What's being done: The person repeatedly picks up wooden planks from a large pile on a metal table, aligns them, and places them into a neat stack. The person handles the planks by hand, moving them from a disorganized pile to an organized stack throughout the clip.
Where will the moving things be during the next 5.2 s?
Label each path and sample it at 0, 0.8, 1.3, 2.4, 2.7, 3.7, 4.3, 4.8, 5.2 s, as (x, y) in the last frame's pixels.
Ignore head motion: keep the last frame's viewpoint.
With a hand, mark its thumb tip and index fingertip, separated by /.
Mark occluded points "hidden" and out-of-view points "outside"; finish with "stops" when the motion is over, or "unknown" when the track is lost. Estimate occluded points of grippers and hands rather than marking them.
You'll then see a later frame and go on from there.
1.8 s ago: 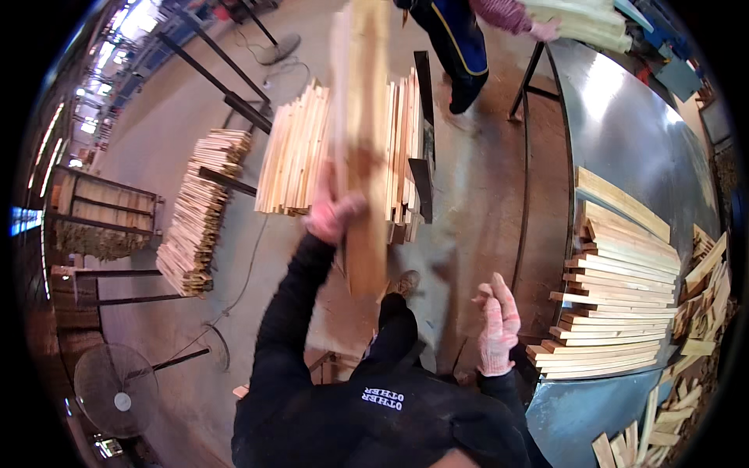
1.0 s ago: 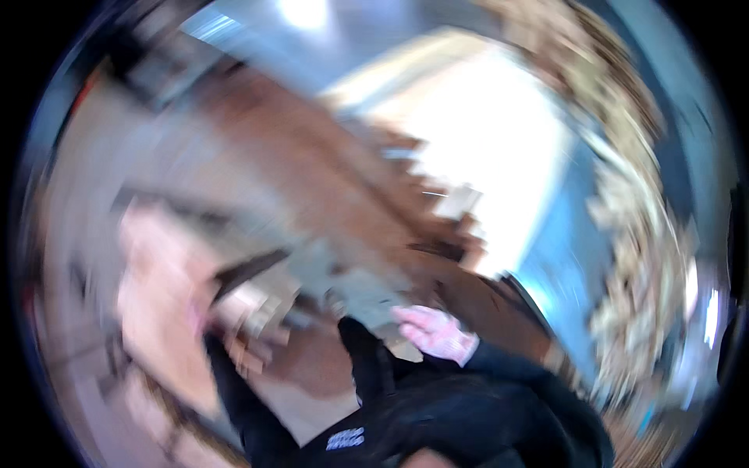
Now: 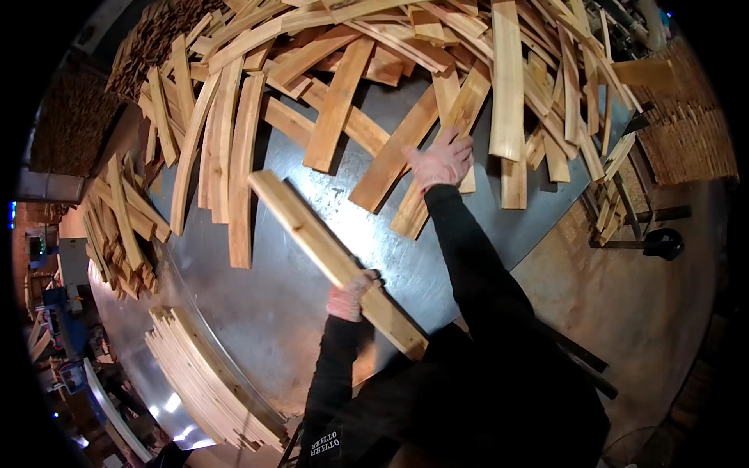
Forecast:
bundle of pale wooden planks: (337, 263) (369, 234) (407, 240) (402, 241) (407, 233) (280, 307) (297, 291) (272, 337) (287, 341)
wooden plank: (442, 150) (401, 178) hidden hidden hidden hidden hidden hidden hidden
wooden plank: (514, 178) (514, 178) (481, 108) (389, 190) (409, 204) hidden hidden hidden hidden
pale wooden plank: hidden hidden hidden (490, 100) (491, 111) (309, 270) hidden hidden hidden
pale wooden plank: hidden hidden hidden hidden hidden (482, 139) (484, 133) (307, 317) (270, 338)
left hand: (362, 277)/(364, 269) (391, 249)/(390, 243) (430, 238)/(420, 235) (423, 248)/(420, 239) (430, 235)/(417, 233) (315, 322)/(288, 342) (360, 335)/(309, 350) (323, 375)/(277, 391) (333, 374)/(288, 388)
right hand: (419, 160)/(452, 140) (434, 253)/(448, 210) (467, 121)/(504, 101) (463, 215)/(453, 175) (479, 82)/(494, 50) (343, 318)/(339, 283) (462, 159)/(493, 134) (338, 345)/(330, 329) (325, 364)/(325, 357)

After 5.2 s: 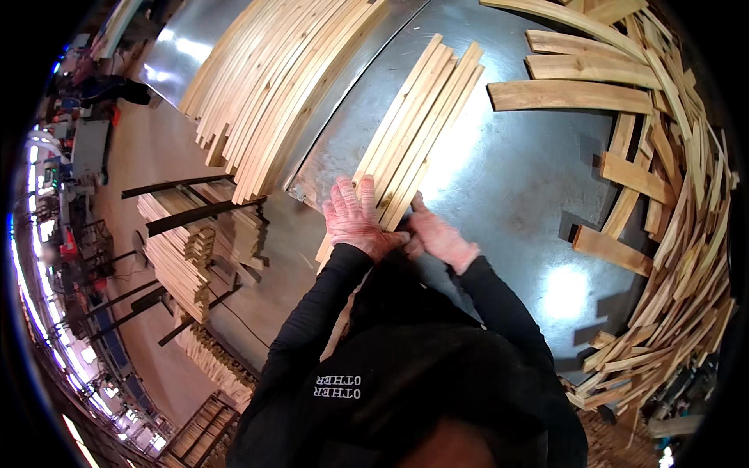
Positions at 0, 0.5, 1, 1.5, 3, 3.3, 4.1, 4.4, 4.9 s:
bundle of pale wooden planks: (404, 152) (419, 144) (384, 131) (405, 135) (283, 72) (283, 72) (283, 72) hidden hidden
brown wooden plank: (612, 250) (612, 250) (612, 250) (612, 250) (547, 128) (597, 82) (523, 186) (549, 185) (459, 182)
long wooden plank: hidden (555, 9) (555, 9) (555, 9) (567, 7) (561, 58) (482, 173) (427, 162) (460, 183)
left hand: (396, 229)/(356, 177) (349, 162)/(375, 156) (317, 180)/(320, 158) (347, 167)/(343, 131) (497, 13)/outside (553, 51)/(544, 30) (456, 203)/(444, 192) (431, 189)/(418, 180) (469, 215)/(464, 205)
right hand: (411, 219)/(406, 209) (422, 145)/(446, 138) (344, 147)/(398, 128) (383, 145)/(414, 126) (563, 112)/(564, 114) (610, 74)/(598, 68) (554, 224)/(558, 224) (540, 259)/(578, 252) (524, 248)/(567, 233)

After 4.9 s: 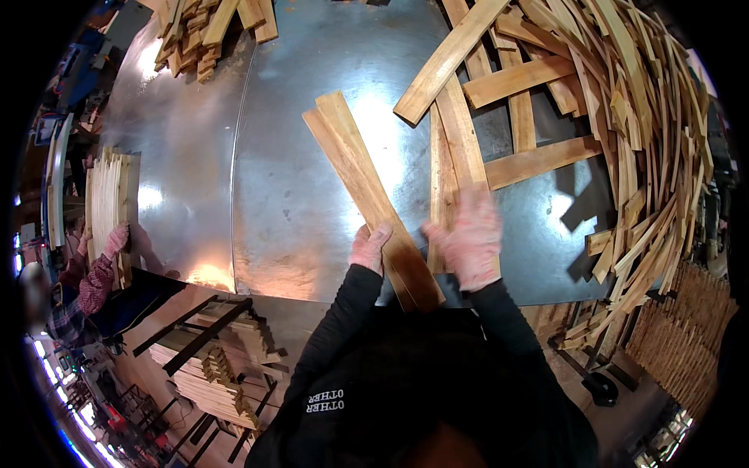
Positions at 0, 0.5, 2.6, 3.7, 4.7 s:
pale wooden plank: hidden hidden (210, 173) (211, 206) (211, 206)
wooden plank: hidden hidden (521, 110) (478, 163) (358, 179)
left hand: (381, 227)/(378, 220) (365, 215)/(365, 205) (229, 170)/(229, 165) (466, 231)/(465, 215) (329, 267)/(276, 239)
right hand: (442, 223)/(471, 182) (434, 254)/(462, 201) (482, 136)/(529, 124) (476, 206)/(478, 176) (376, 214)/(368, 214)

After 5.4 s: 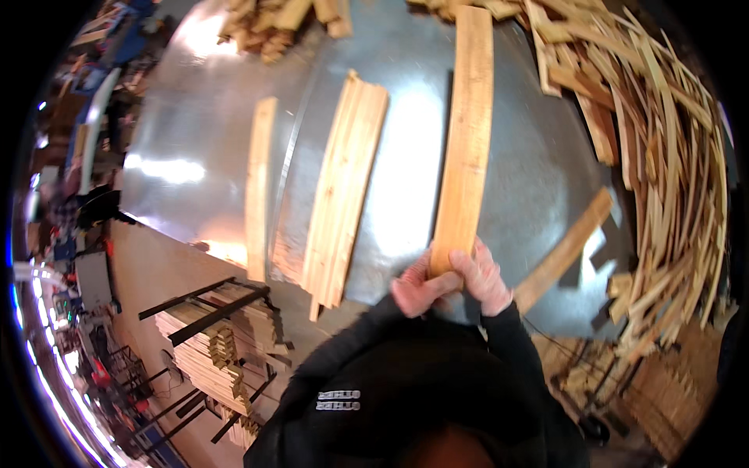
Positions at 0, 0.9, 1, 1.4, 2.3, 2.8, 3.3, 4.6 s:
bundle of wooden planks: (343, 190) (353, 173) (351, 180) (352, 176) (355, 187) (355, 187) (355, 187) hidden
brown wooden plank: (564, 252) (458, 208) (432, 197) hidden hidden hidden hidden hidden
bunch of wooden planks: hidden hidden hidden hidden (607, 188) (488, 227) (455, 213) (431, 195)
wooden plank: hidden hidden hidden hidden (606, 125) (504, 151) (504, 151) (492, 130)
thin wooden plank: hidden hidden hidden hidden hidden (641, 131) (502, 162) (461, 207)
left hand: (439, 265)/(432, 244) (362, 243)/(320, 201) (363, 239)/(315, 202) (351, 233)/(310, 199) (622, 205)/(615, 180) (490, 227)/(481, 216) (465, 216)/(447, 208) (525, 237)/(516, 236)
right hand: (465, 251)/(453, 229) (468, 225)/(473, 209) (444, 203)/(441, 193) (412, 240)/(414, 218) (654, 243)/(665, 222) (668, 131)/(668, 130) (520, 251)/(525, 237) (534, 223)/(532, 198)

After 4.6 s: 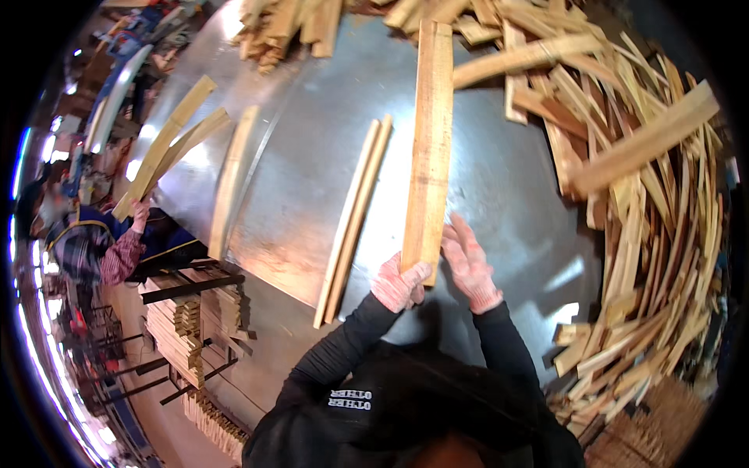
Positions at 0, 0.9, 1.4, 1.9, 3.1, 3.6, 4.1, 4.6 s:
bunch of wooden planks: (355, 220) (355, 220) (355, 220) (355, 220) (355, 220) (355, 220) (336, 215) (305, 200)
wide wooden plank: hidden (633, 140) (554, 203) (566, 218) (281, 241) (313, 208) (351, 220) hidden
reddish wooden plank: hidden hidden hidden hidden (539, 225) (388, 194) (439, 147) hidden
knotty wooden plank: hidden hidden hidden hidden (428, 207) (428, 207) (428, 207) (436, 182)
left hand: (426, 258)/(424, 257) (486, 177)/(472, 162) (546, 243)/(547, 234) (566, 244)/(563, 228) (287, 233)/(268, 231) (318, 193)/(310, 190) (351, 234)/(317, 200) (311, 233)/(276, 196)
right hand: (449, 246)/(457, 222) (564, 175)/(586, 195) (638, 201)/(635, 204) (579, 232)/(580, 220) (519, 265)/(529, 225) (379, 206)/(380, 204) (389, 216)/(420, 194) (356, 226)/(386, 208)

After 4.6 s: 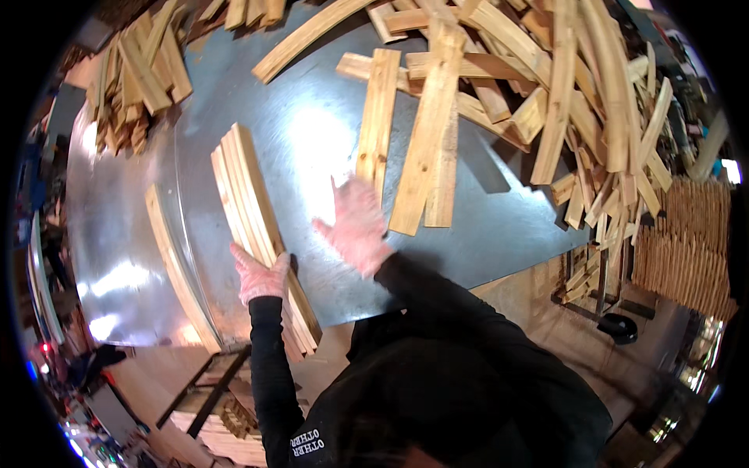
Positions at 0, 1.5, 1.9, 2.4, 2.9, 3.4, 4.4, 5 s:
bunch of wooden planks: (260, 228) (263, 249) stops
knotty wooden plank: (374, 129) (314, 225) (314, 225) (314, 225) (314, 225) (314, 225) (330, 220) (150, 281)
bunch of wooden planks: hidden (535, 143) (510, 159) (495, 163) (472, 207) (387, 167) (359, 186) (326, 199)
wide wooden plank: hidden (654, 186) (654, 186) (622, 184) (631, 114) (410, 156) hidden hidden
left hand: (285, 255)/(230, 245) (556, 169)/(543, 155) (515, 142)/(498, 126) (497, 142)/(479, 130) (468, 196)/(453, 182) (387, 182)/(359, 173) (368, 253)/(333, 252) (182, 317)/(174, 318)
right hand: (325, 218)/(343, 183) (569, 121)/(594, 97) (576, 149)/(581, 118) (617, 209)/(635, 185) (632, 183)/(633, 143) (412, 210)/(392, 163) (362, 211)/(378, 158) (321, 214)/(342, 160)

